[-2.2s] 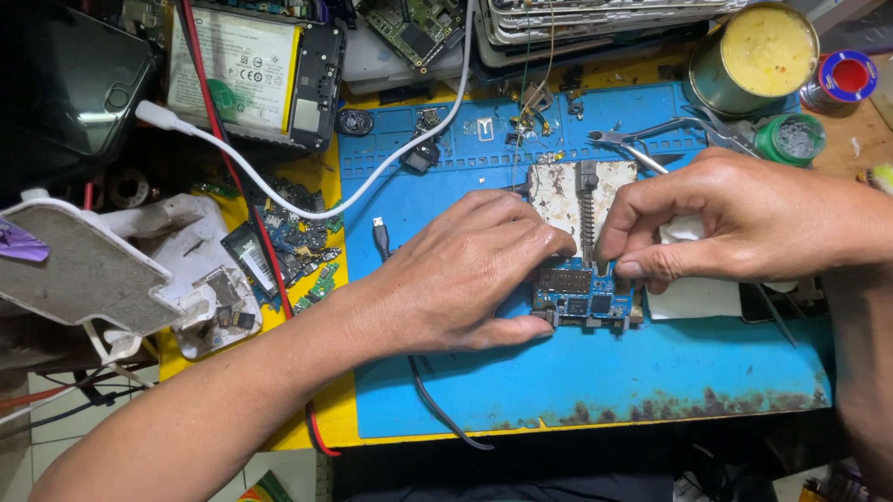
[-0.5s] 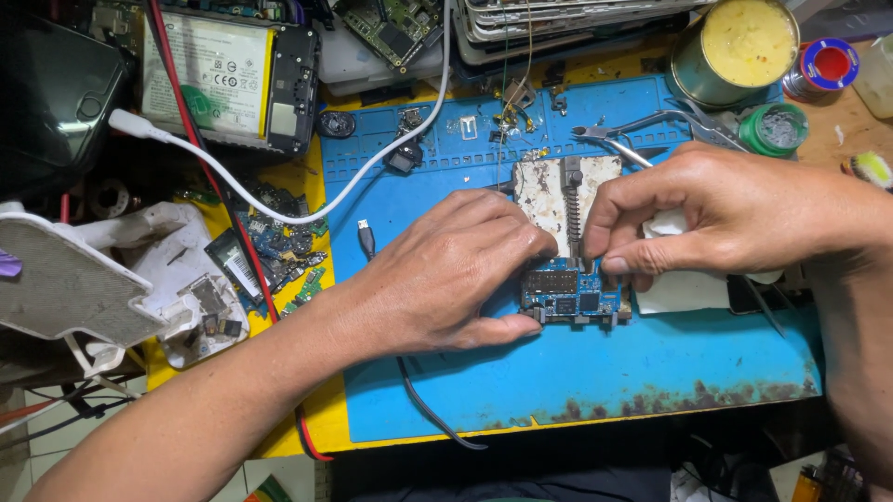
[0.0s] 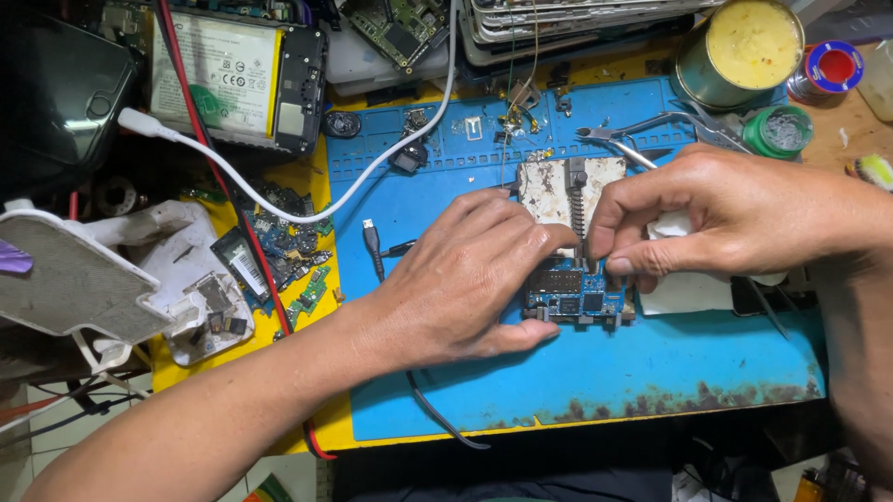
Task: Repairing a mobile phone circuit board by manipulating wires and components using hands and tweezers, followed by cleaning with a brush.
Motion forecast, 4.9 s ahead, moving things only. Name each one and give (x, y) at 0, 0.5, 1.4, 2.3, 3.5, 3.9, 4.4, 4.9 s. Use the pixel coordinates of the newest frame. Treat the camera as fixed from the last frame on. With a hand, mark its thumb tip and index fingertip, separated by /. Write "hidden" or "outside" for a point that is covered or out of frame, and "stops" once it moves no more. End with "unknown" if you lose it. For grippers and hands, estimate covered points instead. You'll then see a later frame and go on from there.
left hand: (556, 329)/(566, 245) (537, 324)/(557, 254) (535, 326)/(544, 263) (533, 329)/(540, 264) (537, 336)/(544, 261) (537, 337)/(525, 274) stops
right hand: (619, 273)/(598, 265) (615, 275)/(595, 271) (614, 280)/(600, 272) (611, 280)/(604, 273) (610, 283)/(604, 273) (608, 289)/(614, 276) (612, 292)/(614, 276) (616, 278)/(620, 272)

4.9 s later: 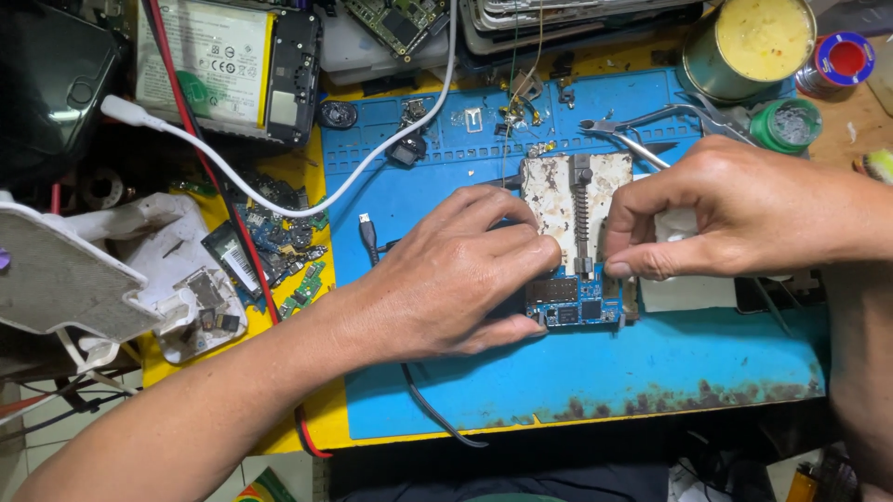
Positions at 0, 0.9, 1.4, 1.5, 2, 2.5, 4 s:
crumpled white tissue: (675, 224) (675, 226) (678, 260) (678, 259) (687, 225) (670, 231) (712, 196)
right hand: (619, 274)/(622, 268) (617, 270)/(626, 270) (643, 320)/(625, 270) (642, 320)/(630, 271) (625, 277)/(611, 251) (612, 258)/(594, 258) (635, 225)/(643, 218)

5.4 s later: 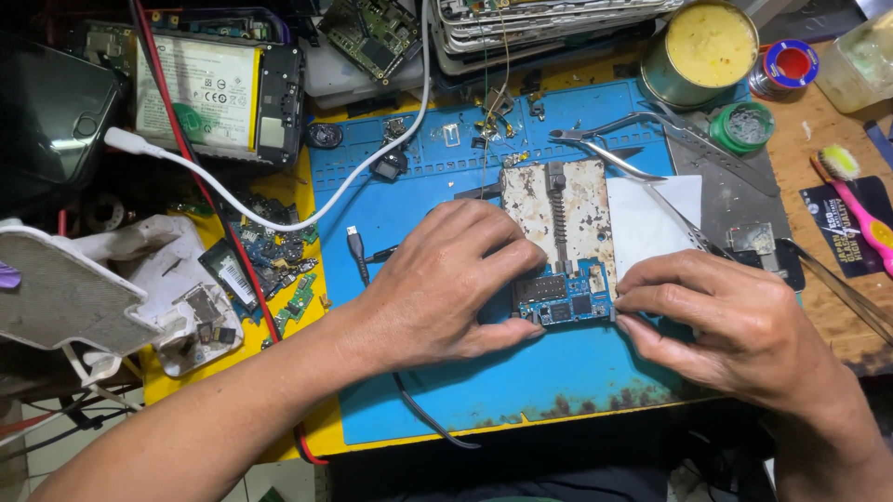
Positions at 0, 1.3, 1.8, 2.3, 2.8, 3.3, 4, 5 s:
crumpled white tissue: hidden (686, 320) (667, 257) (621, 225) (614, 230) (628, 233) (631, 244) (668, 223)
right hand: (622, 320)/(620, 308) (637, 309)/(641, 307) (600, 265)/(590, 252) (572, 266)/(571, 271) (579, 264)/(560, 262) (577, 266)/(559, 258) (578, 274)/(573, 261) (606, 257)/(592, 243)

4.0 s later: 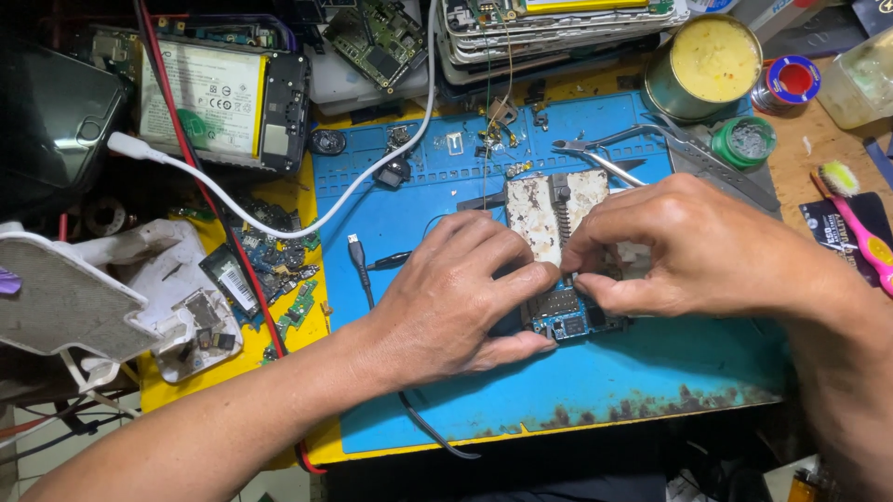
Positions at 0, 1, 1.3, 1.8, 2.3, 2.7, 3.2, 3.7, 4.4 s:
blue phone circuit board: (573, 308) (577, 307) (579, 306) (580, 306) (582, 305) (582, 306) (581, 304) (582, 310) (557, 292)
worn metal board holder with spring clamp: (562, 248) (566, 249) (566, 248) (567, 248) (567, 248) (566, 250) (565, 248) (567, 253) (546, 236)
crumpled white tissue: (635, 257) (673, 237) (727, 265) (738, 283) (749, 302) (632, 179) (639, 249) (649, 261) (635, 244)
left hand: (556, 344)/(538, 280) (557, 342)/(543, 277) (554, 342)/(548, 276) (559, 340)/(551, 276) (562, 341)/(551, 276) (561, 340)/(548, 277) (555, 344)/(545, 276) (553, 347)/(548, 278) (525, 324)/(524, 257)
right hand: (582, 285)/(576, 272) (610, 269)/(596, 254) (645, 293)/(645, 266) (631, 331)/(638, 312) (664, 291)/(663, 263) (581, 187)/(566, 186) (595, 264)/(577, 265) (600, 285)/(576, 279) (587, 257)/(557, 259)

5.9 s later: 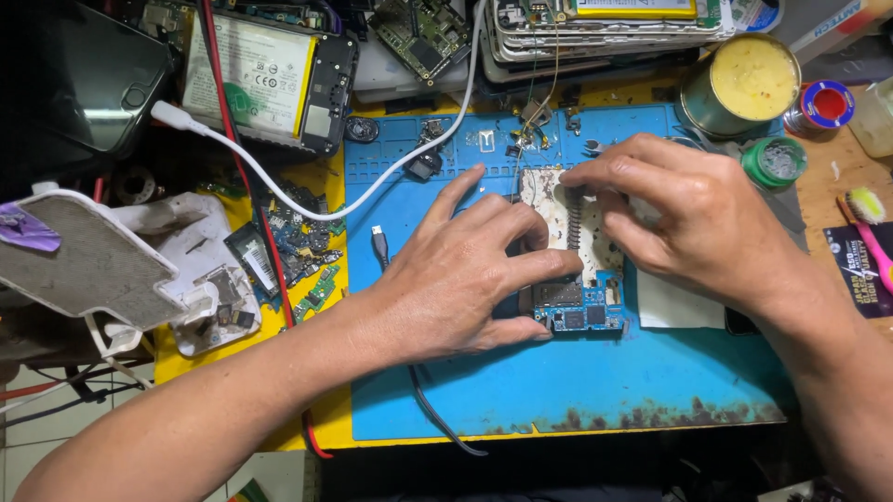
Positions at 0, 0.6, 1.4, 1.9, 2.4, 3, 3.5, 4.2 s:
crumpled white tissue: (643, 211) (647, 228) (635, 236) (630, 243) (635, 239) hidden hidden (691, 151)
left hand: (540, 341)/(567, 267) (545, 335)/(547, 262) (542, 345)/(570, 265) (535, 363)/(579, 266) (535, 360)/(577, 269) (537, 354)/(582, 264) (538, 346)/(580, 268) (582, 252)/(605, 224)
right hand: (614, 202)/(570, 177) (610, 221)/(576, 215) (578, 245)/(587, 232) (575, 246)/(580, 236) (576, 244)/(582, 237) (576, 242)/(591, 237) (578, 245)/(588, 232) (664, 167)/(652, 127)

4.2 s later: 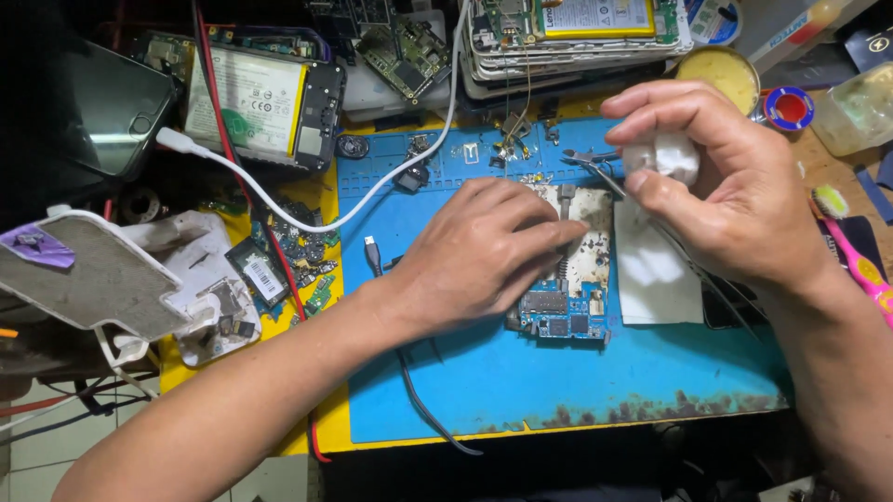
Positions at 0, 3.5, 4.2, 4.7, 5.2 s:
blue phone circuit board: (562, 312) (562, 312) (556, 313) (558, 289) (565, 287)
worn metal board holder with spring clamp: (565, 258) (555, 258) (553, 255) (549, 233) (554, 232)
crumpled white tissue: (663, 158) outside stops
right hand: (634, 173)/(621, 137) (605, 183)/(618, 172) (582, 334)/(578, 267) (582, 315)/(575, 248) (604, 156)/(601, 121)

